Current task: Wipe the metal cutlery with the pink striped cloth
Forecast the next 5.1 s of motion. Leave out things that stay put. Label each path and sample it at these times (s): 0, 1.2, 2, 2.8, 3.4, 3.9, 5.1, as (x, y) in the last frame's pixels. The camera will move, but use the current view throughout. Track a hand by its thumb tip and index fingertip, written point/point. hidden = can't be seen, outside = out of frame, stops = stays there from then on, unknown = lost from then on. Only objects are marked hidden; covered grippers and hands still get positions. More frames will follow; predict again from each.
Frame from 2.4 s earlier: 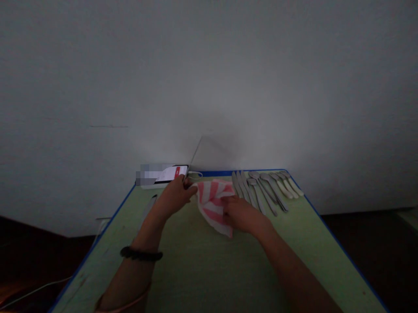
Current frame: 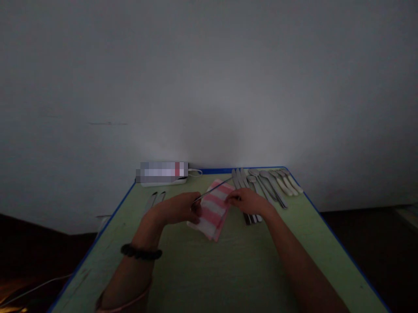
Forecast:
pink and white striped cloth: (213, 211) (206, 227) (244, 171) (242, 175) (225, 179) (222, 178) (222, 171)
metal table knife: (212, 190) (212, 190) (211, 169) (242, 180) (228, 171) (223, 173) (230, 172)
left hand: (197, 219)/(199, 212) (208, 204)/(198, 210) (208, 191)/(209, 193) (229, 209)/(231, 214) (224, 197)/(224, 205) (221, 195)/(221, 202) (233, 196)/(232, 203)
right hand: (231, 200)/(225, 202) (222, 199)/(227, 199) (249, 169)/(247, 165) (246, 164)/(243, 172) (231, 175)/(227, 171) (232, 179)/(226, 174) (232, 170)/(225, 176)

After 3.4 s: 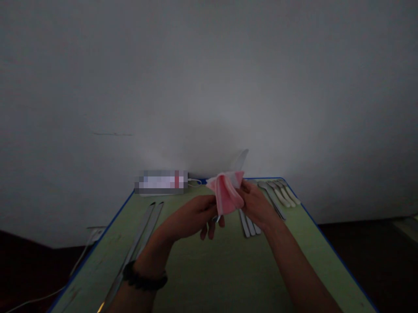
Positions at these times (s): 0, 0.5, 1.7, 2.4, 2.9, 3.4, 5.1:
pink and white striped cloth: (227, 191) (224, 190) (223, 183) (224, 183) (261, 171) (228, 183) hidden
metal table knife: (230, 183) (225, 184) (231, 184) (236, 182) (243, 200) (237, 186) (244, 188)
left hand: (226, 209)/(226, 217) (222, 207)/(222, 214) (235, 208)/(233, 214) (231, 205)/(221, 230) (225, 227)/(206, 249) (222, 208)/(224, 215) (230, 205)/(227, 222)
right hand: (232, 187)/(228, 183) (233, 191)/(227, 186) (233, 182)/(226, 188) (231, 184)/(222, 189) (270, 170)/(268, 176) (238, 184)/(228, 192) unknown

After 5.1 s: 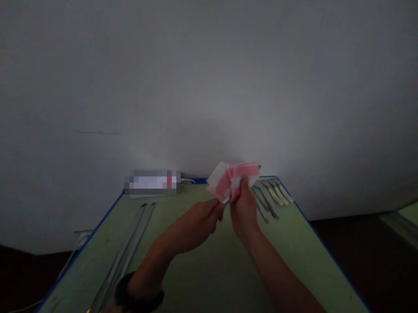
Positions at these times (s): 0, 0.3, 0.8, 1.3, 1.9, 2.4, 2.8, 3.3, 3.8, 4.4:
pink and white striped cloth: hidden (219, 185) (246, 175) (243, 175) (230, 177) (218, 183) (221, 181) (236, 177) (224, 185) (219, 179)
metal table knife: (237, 188) (229, 186) (230, 200) (235, 198) (231, 196) (227, 194) (232, 185) (232, 199) (234, 191) (227, 182)
left hand: (223, 205)/(220, 223) (220, 206)/(216, 222) (212, 228)/(215, 226) (213, 232)/(213, 240) (208, 234)/(200, 246) (215, 232)/(203, 245) (216, 222)/(205, 238) (207, 232)/(200, 248) (216, 220)/(209, 234) (211, 217)/(202, 230)

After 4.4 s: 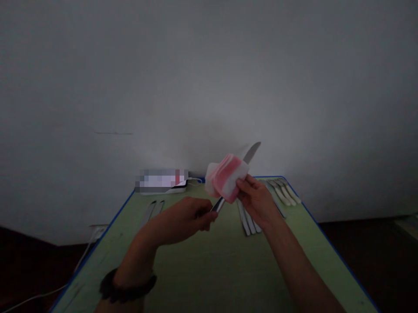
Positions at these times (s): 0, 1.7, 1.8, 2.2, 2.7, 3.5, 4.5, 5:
pink and white striped cloth: (227, 177) (228, 177) (225, 179) (224, 180) (231, 179) (234, 179) (251, 172) (228, 183)
metal table knife: (234, 181) (242, 179) (241, 179) (245, 175) (234, 193) (234, 193) (238, 195) (231, 190)
left hand: (219, 214)/(210, 227) (228, 206)/(229, 213) (227, 204)/(227, 214) (227, 199)/(220, 217) (222, 221)/(207, 232) (215, 221)/(201, 233) (215, 223)/(201, 234) (208, 221)/(198, 231)
right hand: (237, 182)/(236, 175) (236, 181)/(230, 185) (231, 183)/(226, 187) (233, 183)/(225, 195) (242, 177)/(235, 180) (244, 176)/(236, 177) (261, 170)/(252, 171) (237, 180)/(230, 183)

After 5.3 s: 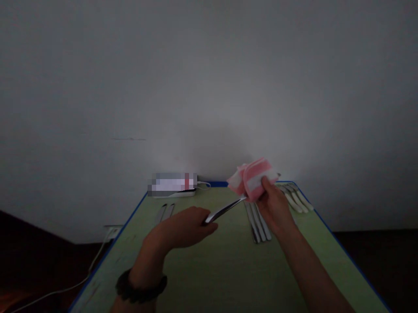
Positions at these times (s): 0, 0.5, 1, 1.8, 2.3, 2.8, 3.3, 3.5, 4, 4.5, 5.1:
pink and white striped cloth: (253, 179) (234, 189) (256, 180) (241, 187) (245, 185) (261, 180) (247, 183) (263, 180) (248, 188) (245, 188) (235, 188)
metal table knife: (242, 199) (240, 197) (242, 201) (236, 206) (236, 207) (244, 206) (235, 202) (241, 203) (239, 205) (251, 204) (251, 184)
left hand: (217, 226)/(205, 235) (221, 227)/(208, 239) (229, 223)/(205, 257) (225, 230)/(212, 235) (221, 236)/(209, 239) (224, 233)/(211, 244) (220, 216)/(211, 228) (220, 217)/(211, 230) (231, 214)/(223, 227) (238, 240)/(248, 243) (242, 220)/(241, 235)
right hand: (262, 177)/(257, 176) (245, 185)/(239, 190) (266, 176)/(260, 175) (252, 183)/(248, 182) (259, 182)/(249, 184) (277, 179)/(261, 181) (267, 179)/(255, 180) (282, 178)/(270, 178) (265, 187)/(249, 197) (265, 181)/(250, 190) (239, 195)/(232, 211)

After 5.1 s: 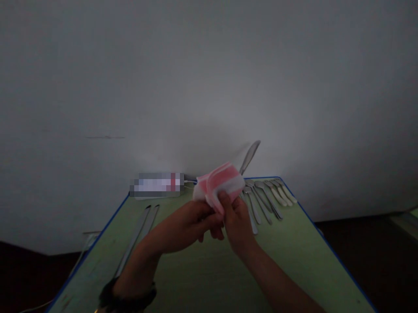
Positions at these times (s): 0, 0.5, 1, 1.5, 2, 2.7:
pink and white striped cloth: (219, 186) (225, 186) (247, 178) (227, 188) (214, 202) (218, 199)
metal table knife: (235, 182) (243, 179) (232, 202) (231, 194) (210, 229) (212, 226)
left hand: (225, 219)/(224, 233) (227, 207)/(220, 229) (210, 231)/(199, 254) (222, 206)/(220, 222) (212, 241)/(215, 226) (213, 248)/(217, 243)
right hand: (222, 193)/(216, 210) (232, 190)/(223, 212) (254, 176)/(245, 178) (231, 189)/(222, 200) (218, 202)/(214, 213) (226, 199)/(223, 195)

